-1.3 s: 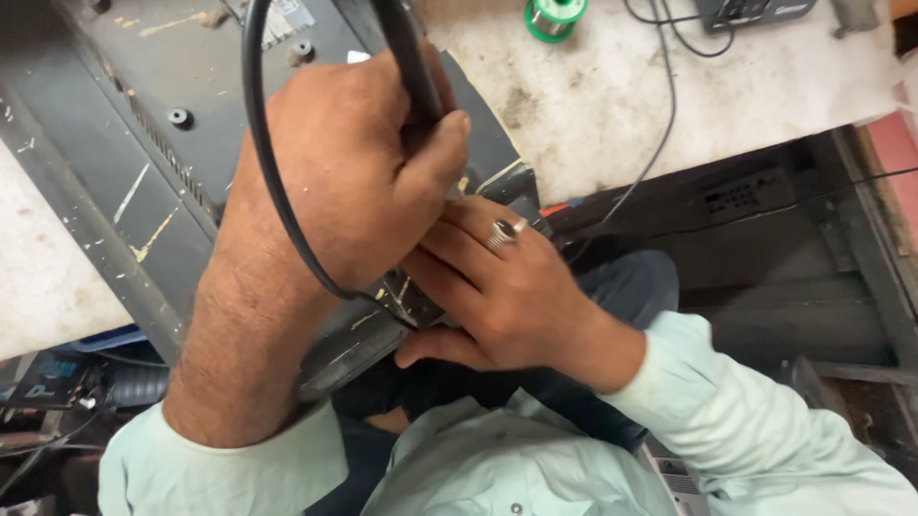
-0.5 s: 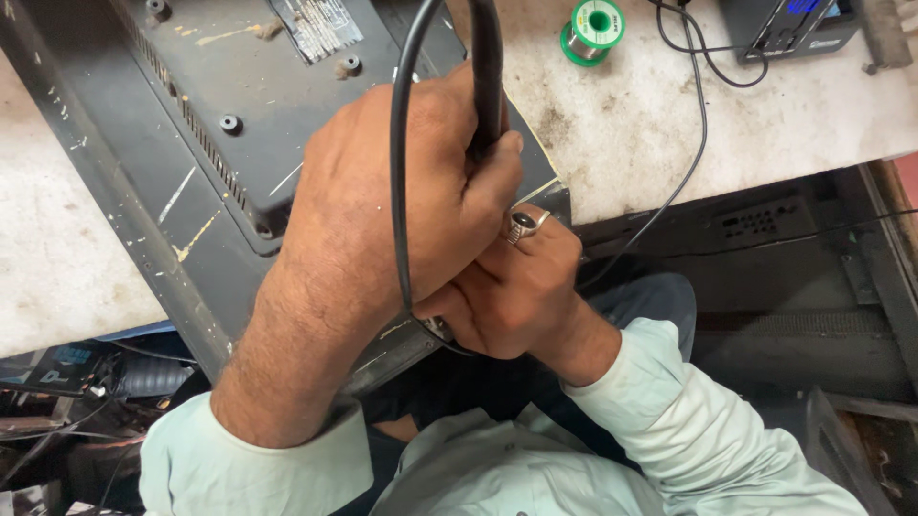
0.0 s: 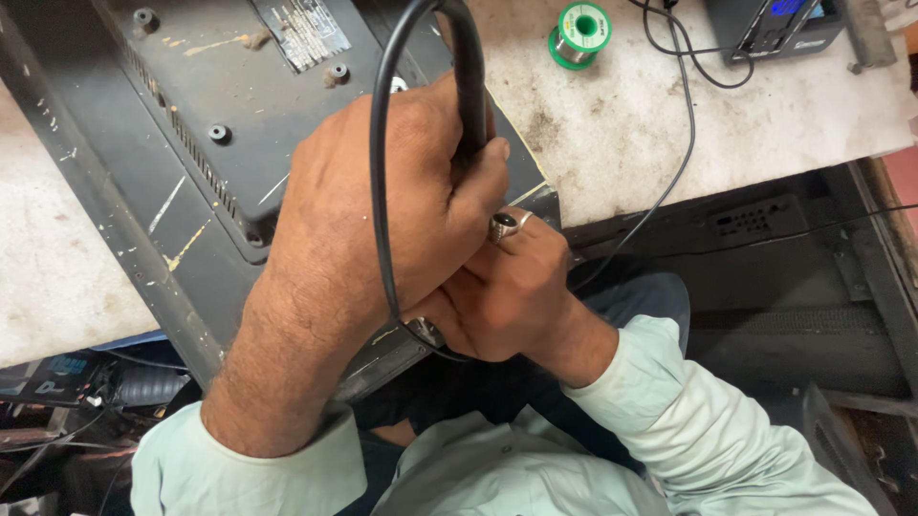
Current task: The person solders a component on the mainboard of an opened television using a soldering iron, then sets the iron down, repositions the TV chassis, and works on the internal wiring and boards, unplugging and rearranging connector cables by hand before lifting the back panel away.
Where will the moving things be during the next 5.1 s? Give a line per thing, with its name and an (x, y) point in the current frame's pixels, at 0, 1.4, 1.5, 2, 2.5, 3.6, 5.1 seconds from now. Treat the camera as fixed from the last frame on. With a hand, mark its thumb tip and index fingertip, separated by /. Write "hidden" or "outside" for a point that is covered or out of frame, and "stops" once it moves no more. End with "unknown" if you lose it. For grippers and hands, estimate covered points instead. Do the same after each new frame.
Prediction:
right hand: (396, 292)/(415, 255) (542, 194)/(538, 159) (544, 191)/(539, 159) (536, 191)/(532, 157) stops

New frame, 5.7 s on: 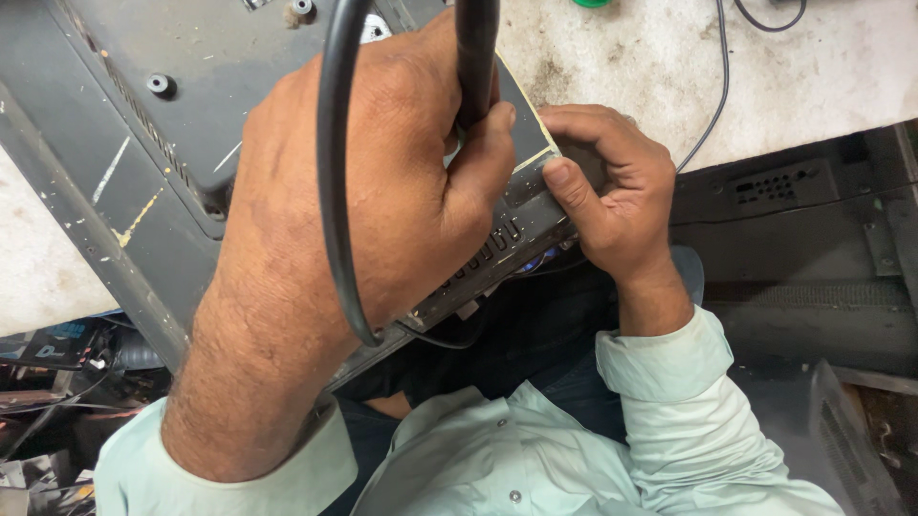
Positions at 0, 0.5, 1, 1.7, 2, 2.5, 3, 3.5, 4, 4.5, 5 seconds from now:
green-handled soldering iron with black cord: (475, 105) (474, 105) (472, 105) (471, 103) (473, 101) (470, 101) (473, 103) (471, 103) (472, 100) (476, 97) (492, 98)
left hand: (496, 108)/(474, 83) (496, 108)/(473, 82) (496, 109)/(474, 84) (496, 108)/(474, 83) (496, 109)/(475, 86) (496, 107)/(476, 89) (502, 112)/(476, 89) (500, 109)/(477, 89) (500, 111)/(476, 96) (508, 113)/(476, 85) (512, 121)/(485, 83)

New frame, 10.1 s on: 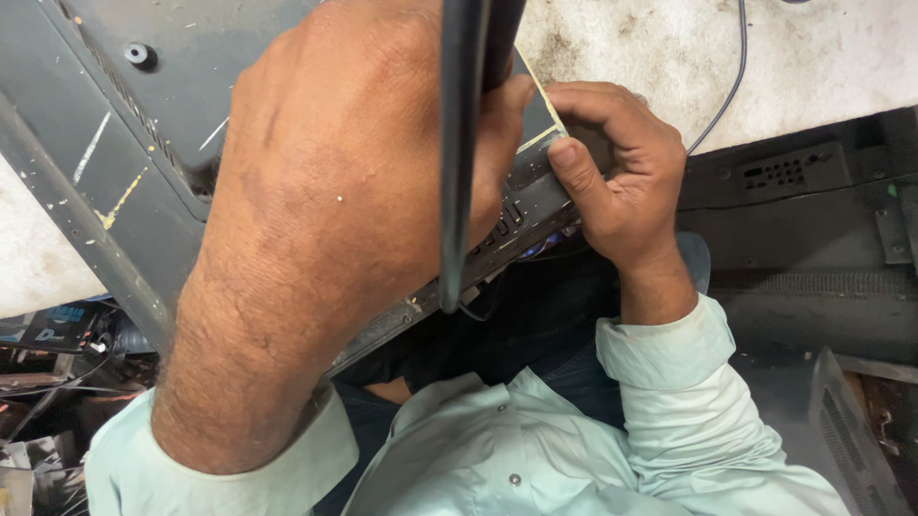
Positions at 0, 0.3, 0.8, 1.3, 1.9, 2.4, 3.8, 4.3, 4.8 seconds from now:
green-handled soldering iron with black cord: (495, 72) (490, 71) (490, 71) (484, 71) (485, 70) (479, 64) (468, 67) (474, 67) (478, 69)
left hand: (511, 100)/(479, 48) (514, 102)/(475, 61) (513, 102)/(475, 61) (505, 99)/(471, 48) (514, 96)/(472, 49) (508, 91)/(470, 57) (501, 110)/(469, 88) (502, 103)/(475, 84) (507, 107)/(478, 83)

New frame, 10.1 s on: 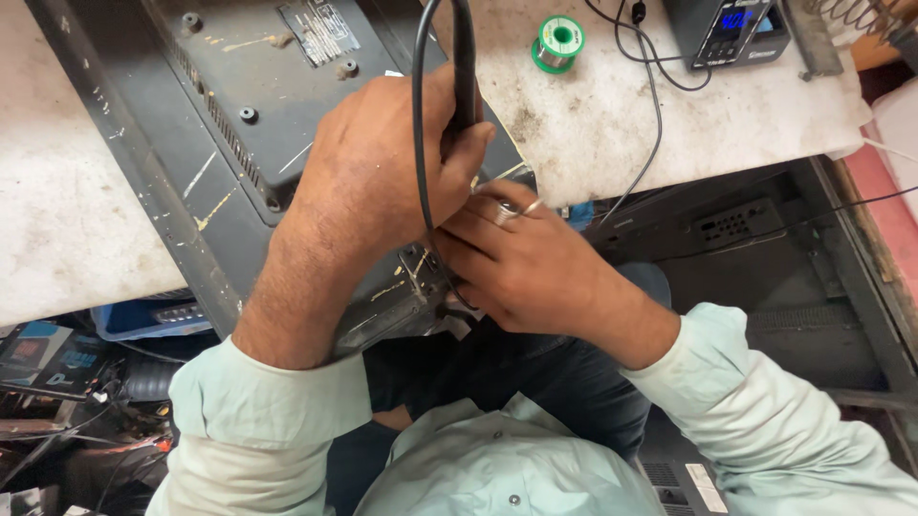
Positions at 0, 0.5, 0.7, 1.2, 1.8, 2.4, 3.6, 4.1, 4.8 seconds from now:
green-handled soldering iron with black cord: (465, 116) (467, 108) (473, 107) (480, 108) (471, 92) (290, 353) (364, 263) (290, 332) (316, 334)
dark grey flat-screen television: (290, 118) (290, 118) (290, 118) (290, 118) (290, 118) (290, 118) (304, 120) (306, 138) (355, 134)
left hand: (481, 131)/(459, 113) (481, 128)/(459, 110) (486, 126)/(461, 109) (489, 130)/(465, 122) (491, 103)/(454, 104) (338, 375)/(307, 354) (449, 283)/(410, 282) (391, 332)/(342, 337) (414, 340)/(330, 344)
right hand: (464, 289)/(430, 237) (459, 264)/(433, 223) (454, 271)/(433, 223) (459, 266)/(452, 241) (459, 266)/(438, 225) (459, 293)/(450, 240) (514, 204)/(535, 192) (524, 308)/(513, 249) (501, 314)/(519, 252)

